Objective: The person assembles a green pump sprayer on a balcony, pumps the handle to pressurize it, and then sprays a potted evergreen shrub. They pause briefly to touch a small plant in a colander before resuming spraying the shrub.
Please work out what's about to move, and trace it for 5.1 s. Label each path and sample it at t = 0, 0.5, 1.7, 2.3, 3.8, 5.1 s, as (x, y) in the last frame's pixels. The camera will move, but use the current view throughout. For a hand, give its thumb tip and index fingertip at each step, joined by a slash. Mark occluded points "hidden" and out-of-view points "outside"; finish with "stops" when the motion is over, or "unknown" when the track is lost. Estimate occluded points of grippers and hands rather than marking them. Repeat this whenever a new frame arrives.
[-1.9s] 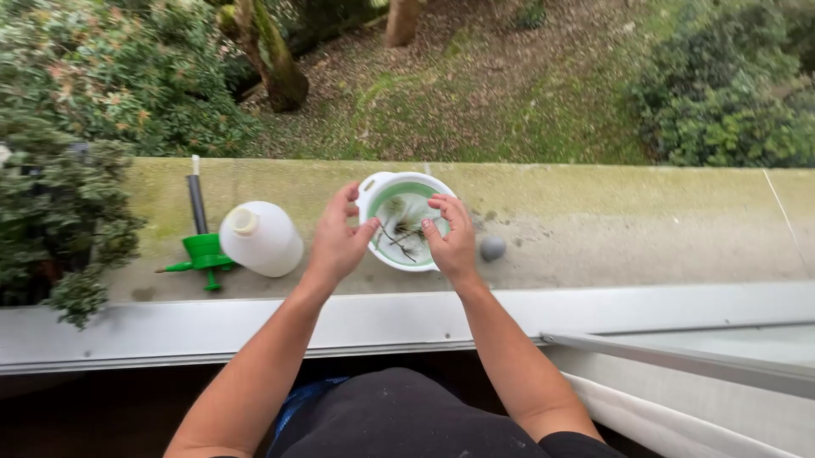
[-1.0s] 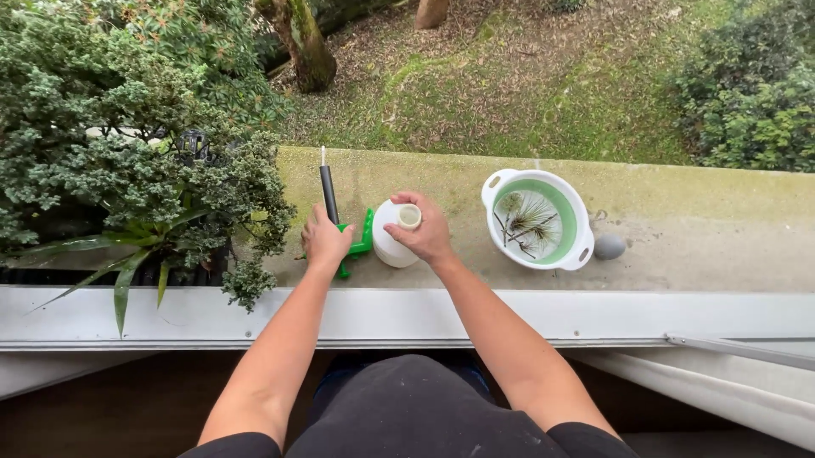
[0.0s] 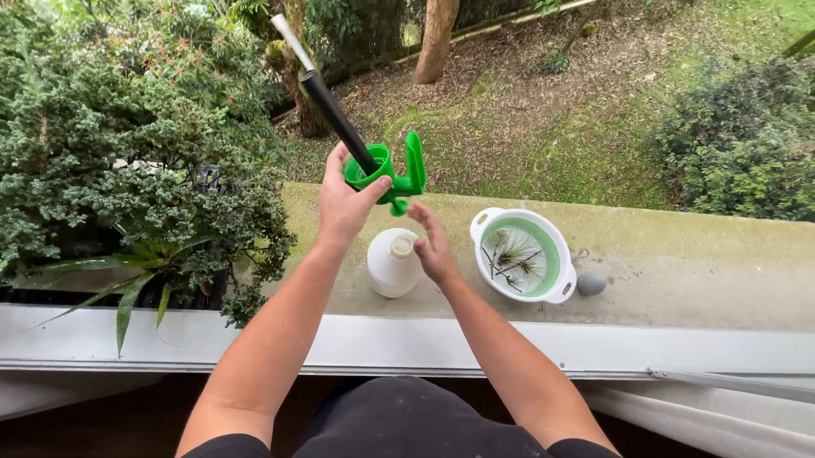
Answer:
green pump sprayer head: (377, 172) (415, 174) (387, 174) (389, 198) (397, 241) (406, 236)
white plastic sprayer bottle: (393, 262) (393, 262) (393, 262) (395, 270) (408, 276) (403, 266)
left hand: (390, 179)/(347, 142) (396, 195)/(374, 187) (414, 210)/(379, 162) (414, 232)/(385, 188) (418, 273)/(390, 247) (422, 274)/(389, 228)
right hand: (420, 244)/(413, 202) (431, 208)/(441, 167) (463, 151)/(438, 154) (402, 252)/(399, 235) (400, 263)/(379, 226) (408, 255)/(435, 214)

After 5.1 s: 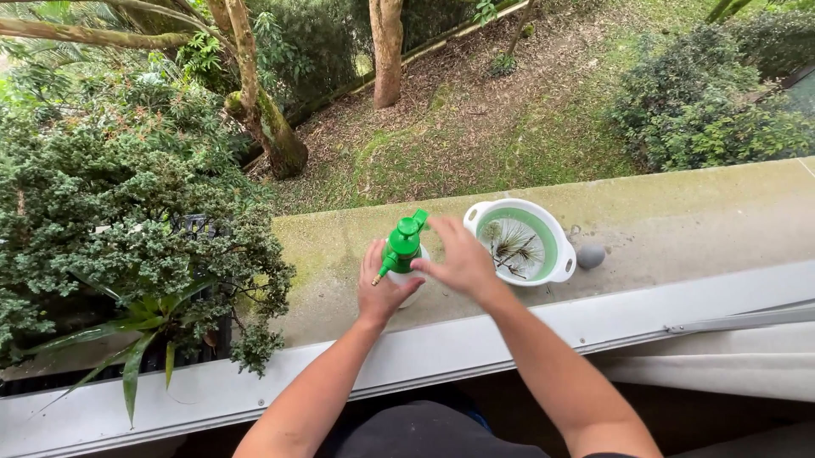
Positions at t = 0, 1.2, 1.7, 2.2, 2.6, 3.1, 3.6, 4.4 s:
white plastic sprayer bottle: (406, 275) (404, 283) (392, 275) (390, 275) (395, 271) (393, 273) (398, 273) (390, 270)
left hand: (426, 280)/(384, 241) (425, 284)/(384, 243) (418, 300)/(376, 255) (417, 298)/(369, 248) (417, 295)/(371, 248) stops
right hand: (410, 261)/(427, 217) (398, 276)/(403, 225) (393, 270)/(416, 228) (387, 304)/(405, 295) (397, 278)/(391, 232) (403, 270)/(426, 246) (403, 269)/(366, 230) (388, 258)/(403, 234)

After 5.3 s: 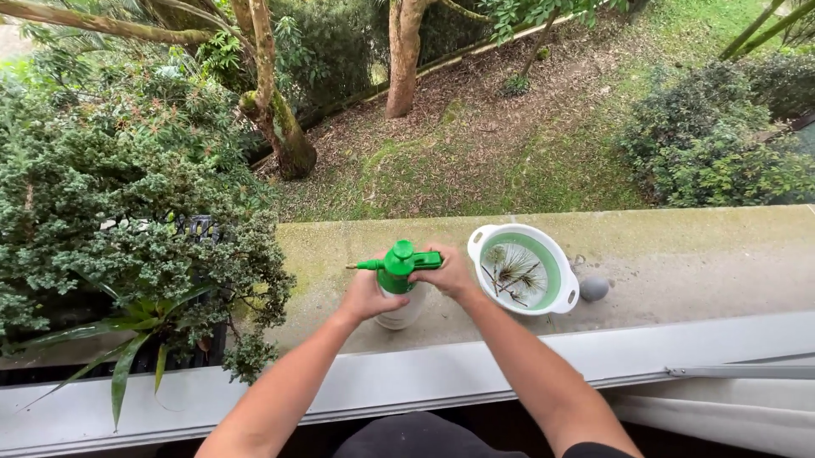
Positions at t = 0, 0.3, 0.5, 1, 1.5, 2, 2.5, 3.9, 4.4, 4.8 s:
green pump sprayer head: (399, 266) (393, 264) (398, 266) (416, 251) (397, 249) (412, 270) (393, 253) (398, 263) (401, 272) (400, 272)
white plastic sprayer bottle: (400, 308) (400, 316) (400, 302) (423, 294) (403, 288) (417, 290) (419, 295) (395, 290) stops
left hand: (412, 302)/(400, 255) (410, 294)/(386, 263) (418, 292)/(384, 260) (425, 303)/(411, 241) (425, 285)/(396, 257) (401, 320)/(403, 228) (420, 293)/(404, 261) (398, 321)/(384, 247) (407, 309)/(385, 255) (409, 305)/(383, 253)
right hand: (404, 275)/(416, 259) (393, 276)/(411, 275) (400, 279)/(417, 275) (430, 266)/(436, 237) (401, 258)/(422, 254) (429, 282)/(432, 252) (405, 257)/(415, 234) (408, 268)/(421, 251) (407, 278)/(421, 262) (404, 274)/(420, 261)

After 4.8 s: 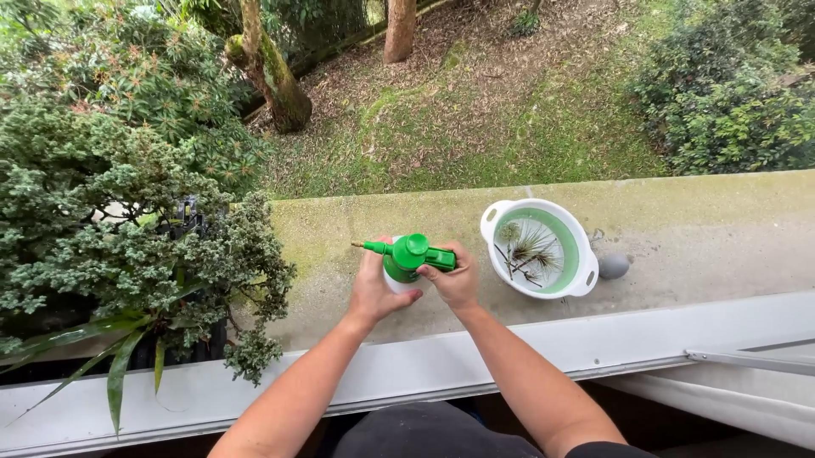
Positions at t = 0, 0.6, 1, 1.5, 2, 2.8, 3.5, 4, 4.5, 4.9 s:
green pump sprayer head: (409, 257) (410, 254) (410, 253) (408, 252) (412, 253) (428, 265) (406, 264) (411, 265) (405, 262) (412, 264)
white plastic sprayer bottle: (405, 281) (404, 291) (406, 292) (402, 287) (405, 289) (387, 294) stops
left hand: (420, 295)/(391, 240) (426, 281)/(403, 238) (420, 278)/(399, 242) (409, 299)/(376, 252) (424, 251)/(414, 216) (449, 252)/(423, 250) (497, 191)/(443, 214) (467, 247)/(422, 245) (496, 219)/(458, 205) (468, 238)/(430, 234)
right hand: (415, 264)/(432, 249) (401, 273)/(411, 238) (396, 273)/(410, 235) (397, 273)/(409, 237) (414, 263)/(429, 241) (369, 274)/(400, 253) (373, 272)/(398, 247) (376, 270)/(399, 260) (371, 269)/(399, 251) (373, 271)/(398, 258)

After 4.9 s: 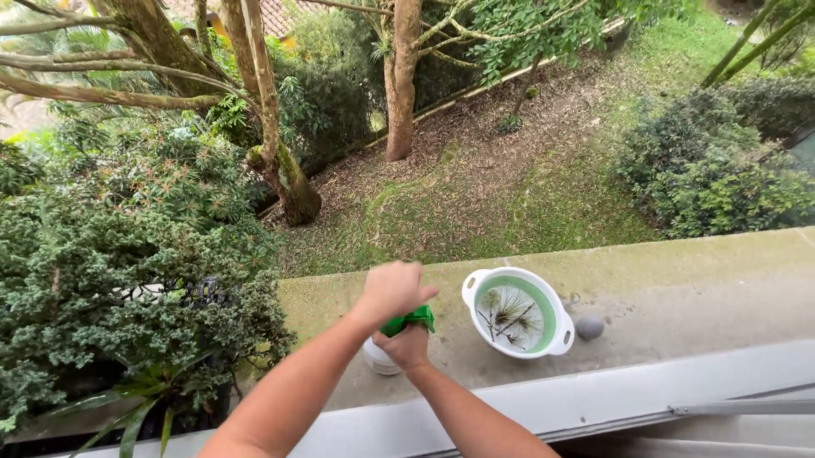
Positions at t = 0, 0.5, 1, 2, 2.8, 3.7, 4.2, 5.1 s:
left hand: (444, 290)/(413, 289) (470, 260)/(432, 258) (438, 292)/(411, 289) (441, 289)/(416, 286) (435, 293)/(413, 289) (442, 282)/(418, 278) (460, 265)/(433, 257) (457, 259)/(429, 250)

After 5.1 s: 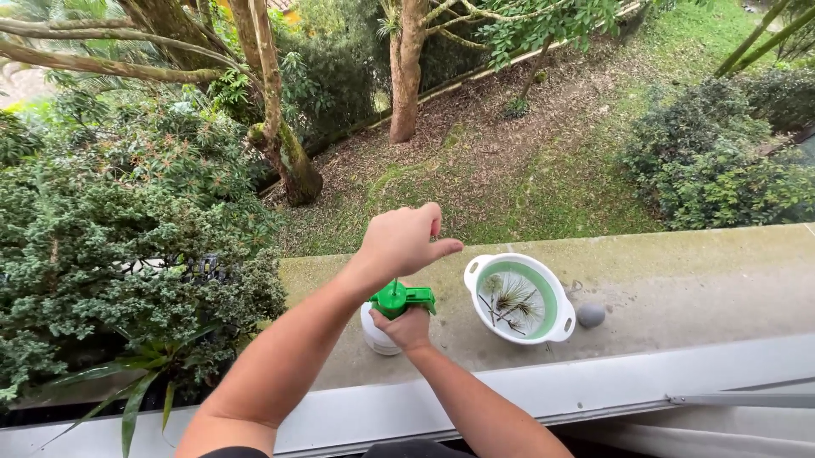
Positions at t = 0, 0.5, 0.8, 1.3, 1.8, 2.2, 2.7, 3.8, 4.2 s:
left hand: (461, 247)/(433, 237) (437, 269)/(414, 265) (456, 247)/(428, 241) (435, 273)/(412, 270) (463, 243)/(434, 234) (436, 270)/(414, 264) (455, 236)/(427, 229) (454, 243)/(424, 236) (437, 270)/(413, 267)

